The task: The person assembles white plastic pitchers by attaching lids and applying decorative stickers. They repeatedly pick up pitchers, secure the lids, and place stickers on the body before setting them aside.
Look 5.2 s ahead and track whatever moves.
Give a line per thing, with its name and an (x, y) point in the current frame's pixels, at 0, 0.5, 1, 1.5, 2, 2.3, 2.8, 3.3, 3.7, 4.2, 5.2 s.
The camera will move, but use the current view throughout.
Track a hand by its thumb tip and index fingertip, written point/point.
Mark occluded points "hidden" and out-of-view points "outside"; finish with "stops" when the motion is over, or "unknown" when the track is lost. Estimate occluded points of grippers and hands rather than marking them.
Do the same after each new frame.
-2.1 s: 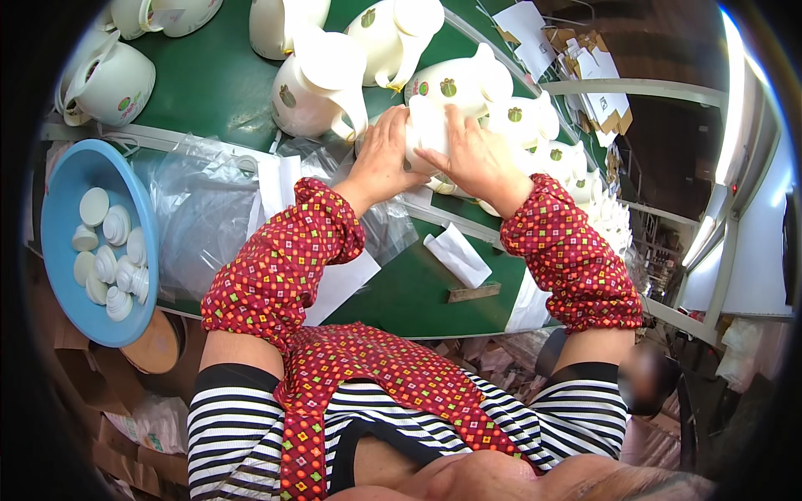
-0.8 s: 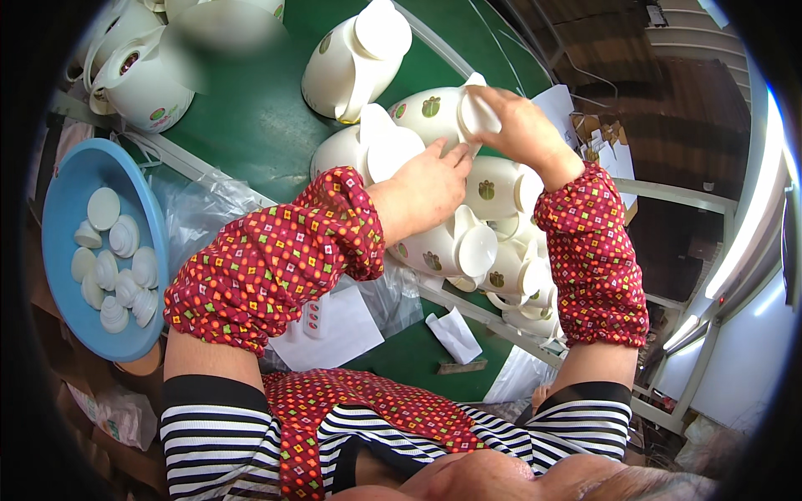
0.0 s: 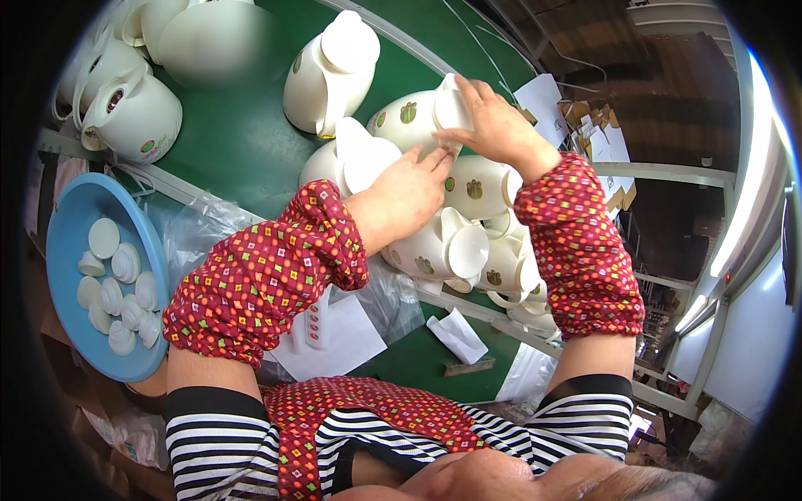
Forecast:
white lidded pitcher: (420, 123) (416, 123) (440, 130) stops
white lidded pitcher: (348, 160) (348, 160) (364, 172) (371, 175) (371, 174) (368, 177) (375, 175) (374, 178) (371, 175) (369, 172) (360, 179)
left hand: (423, 198)/(433, 177) (425, 201)/(434, 181) (349, 220)/(323, 149) (375, 214)/(354, 139) (375, 216)/(354, 141) unknown
right hand: (449, 138)/(451, 89) (429, 103)/(479, 108) (387, 207)/(368, 140) (371, 210)/(369, 140) (363, 179)/(405, 135) (400, 205)/(365, 164) (381, 198)/(392, 147) (388, 203)/(370, 151) (401, 201)/(361, 172) (387, 212)/(399, 149) (359, 168)/(405, 150)

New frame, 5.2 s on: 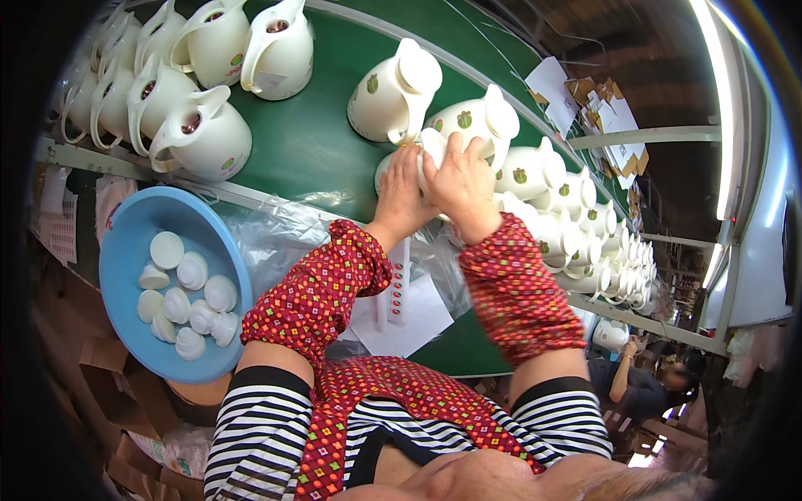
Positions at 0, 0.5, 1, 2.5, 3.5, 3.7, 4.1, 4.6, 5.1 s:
white lidded pitcher: (417, 169) hidden hidden hidden (442, 193) stops
white lidded pitcher: (392, 94) (401, 96) (402, 97) (407, 98) (412, 107) stops
white sticker sheet: (393, 286) (393, 286) (393, 286) (393, 286) (399, 313) (396, 366) (387, 410) (329, 414) (254, 387)
left hand: (438, 202)/(417, 147) (412, 119)/(388, 63) (415, 122)/(392, 66) (417, 122)/(396, 68) (385, 319)/(423, 280) (374, 368)/(388, 336) (376, 407)/(367, 394) (302, 392)/(298, 381) (226, 338)/(230, 335)
right hand: (420, 159)/(454, 141) (413, 84)/(425, 57) (419, 91)/(425, 50) (398, 77)/(419, 59) (411, 315)/(415, 301) (429, 360)/(427, 353) (417, 407)/(421, 395) (364, 416)/(369, 417) (293, 395)/(285, 393)

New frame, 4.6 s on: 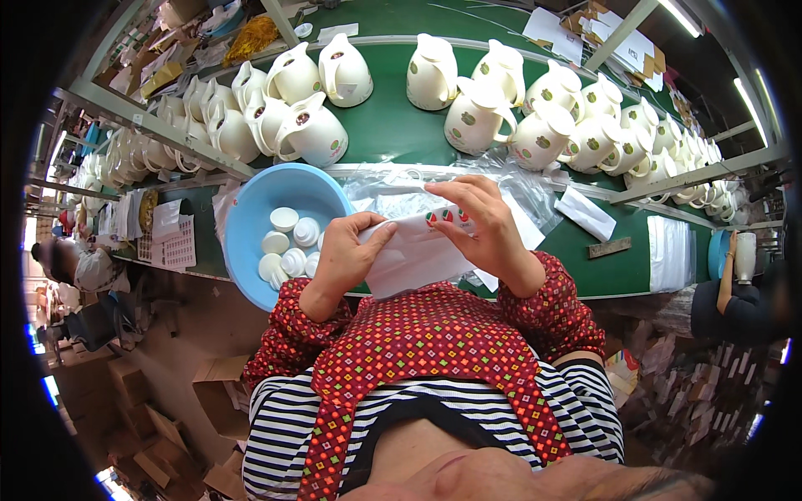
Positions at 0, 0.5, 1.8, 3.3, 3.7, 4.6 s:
white lidless pitcher: (313, 133) (313, 133) (313, 133) (341, 137) (390, 183) (413, 248)
white sticker sheet: (416, 250) (354, 238) (402, 238) (398, 198) stops
left hand: (392, 227)/(390, 230) (336, 212)/(340, 219) (404, 204)/(402, 212) (347, 132)/(355, 120) (367, 131)/(376, 143) (411, 181)/(413, 198)
right hand: (438, 226)/(430, 197) (382, 215)/(369, 175) (424, 202)/(407, 161) (458, 197)/(471, 141) (444, 211)/(458, 134) (428, 269)/(405, 190)

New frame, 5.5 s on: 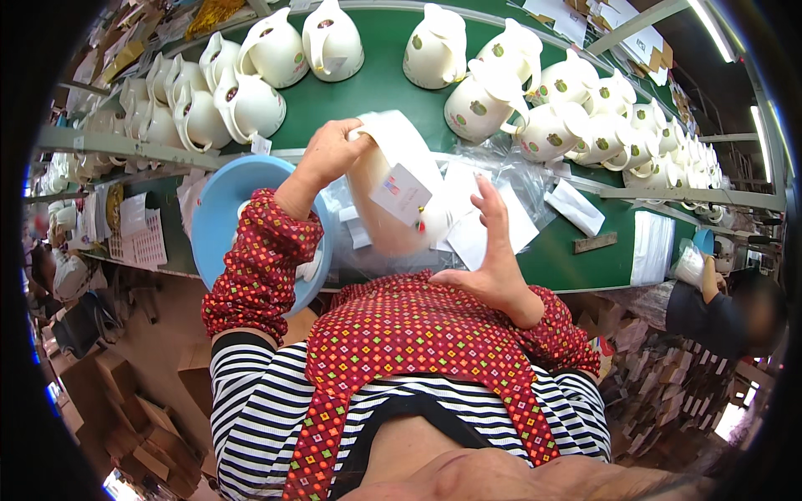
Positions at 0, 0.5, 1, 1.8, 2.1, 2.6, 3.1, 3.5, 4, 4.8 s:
white lidless pitcher: (395, 182) (387, 94) (384, 97) (384, 97) (384, 97) (384, 97) (384, 97) (388, 95) (427, 110) (427, 110)
white lidless pitcher: (332, 43) (332, 43) (336, 45) (347, 215) (367, 241) (364, 245) (359, 242) (314, 119) (376, 44) (382, 51)
white lidless pitcher: (274, 51) (274, 51) (274, 51) (274, 51) (274, 51) (274, 51) (274, 51) (274, 51) (274, 51) (292, 55)
left hand: (379, 140)/(375, 141) (390, 104)/(383, 80) (318, 53)/(331, 32) (335, 145)/(339, 167) (358, 179)/(358, 198) (353, 184)/(357, 199) (338, 185)/(345, 201) (298, 97)/(294, 95) (383, 47)/(377, 33) (272, 55)/(298, 43)
right hand: (431, 277)/(479, 181) (442, 229)/(477, 163) (454, 208)/(477, 157) (386, 265)/(379, 183) (387, 296)/(364, 222) (380, 296)/(344, 242) (361, 280)/(371, 186) (408, 122)/(431, 74) (447, 140)/(476, 96) (460, 167)/(463, 158)

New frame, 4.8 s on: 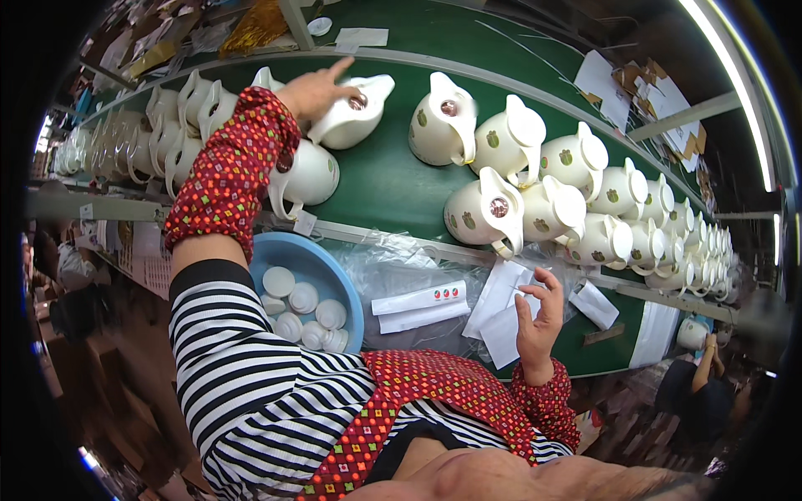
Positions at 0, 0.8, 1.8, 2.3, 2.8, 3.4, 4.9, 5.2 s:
white lidless pitcher: (347, 113) (409, 282) (405, 329) (406, 333) (400, 259) (403, 184) stops
white sticker sheet: (420, 306) (420, 306) (420, 306) (420, 306) (420, 306) (405, 303) (444, 398) (444, 405)
left hand: (324, 106)/(355, 98) (406, 225)/(400, 230) (414, 297)/(407, 295) (412, 299)/(404, 299) (397, 245)/(390, 225) (408, 222)/(397, 181) (442, 390)/(435, 373) (433, 389)/(425, 385)
right hand: (517, 299)/(522, 291) (467, 381)/(467, 376) (430, 400)/(434, 390) (421, 394)/(431, 372) (446, 350)/(468, 317) (439, 299)/(436, 274) (453, 384)/(462, 369) (453, 387)/(457, 380)

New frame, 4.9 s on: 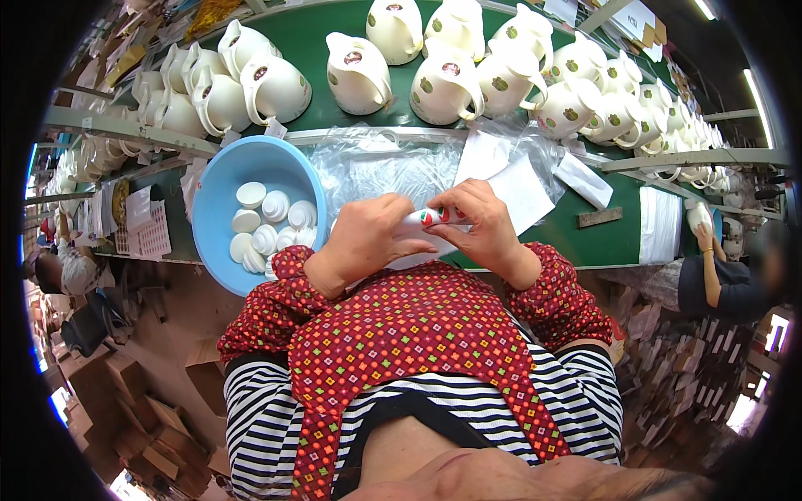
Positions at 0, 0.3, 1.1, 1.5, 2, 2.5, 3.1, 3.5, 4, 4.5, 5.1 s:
white lidless pitcher: (277, 89) (277, 89) (277, 89) (277, 89) (277, 89) (274, 86) (305, 99) (335, 222) (334, 230) (332, 233) (276, 103)
white sticker sheet: (420, 234) (417, 236) (392, 217) (371, 220) (359, 207) (340, 189) stops
left hand: (422, 240)/(409, 217) (406, 229)/(399, 229) (398, 200)/(390, 218) (387, 186)/(393, 208) (382, 165)/(381, 180) (261, 95)/(266, 70) (282, 75)/(282, 81) (327, 159)/(338, 177) (314, 166)/(324, 189) (309, 171)/(319, 190) (265, 81)/(263, 80)
right hand: (433, 230)/(436, 203) (431, 224)/(431, 212) (433, 209)/(424, 187) (419, 196)/(400, 150) (400, 181)/(384, 133) (433, 179)/(449, 112) (399, 191)/(416, 106) (357, 265)/(336, 172) (340, 275)/(298, 206) (327, 258)/(284, 221) (383, 184)/(418, 123)

